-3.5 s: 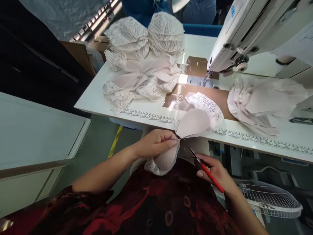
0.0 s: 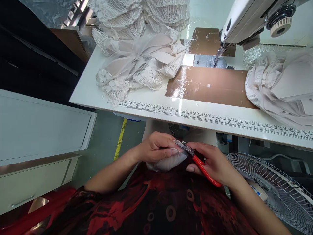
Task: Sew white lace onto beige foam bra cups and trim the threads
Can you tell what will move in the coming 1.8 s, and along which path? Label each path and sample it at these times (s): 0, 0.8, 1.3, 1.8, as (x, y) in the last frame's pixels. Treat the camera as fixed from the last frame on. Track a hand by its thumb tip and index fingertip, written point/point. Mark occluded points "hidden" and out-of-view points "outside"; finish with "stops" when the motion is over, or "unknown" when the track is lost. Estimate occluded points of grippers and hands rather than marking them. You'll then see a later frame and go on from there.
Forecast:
red-handled scissors: (197, 161) (198, 162) (203, 157) (218, 168)
left hand: (176, 153)/(185, 154) (179, 155)/(185, 157) (178, 159)/(186, 139) unknown
right hand: (187, 168)/(184, 152) (189, 167)/(190, 160) (192, 158)/(191, 156) (202, 153)/(198, 152)

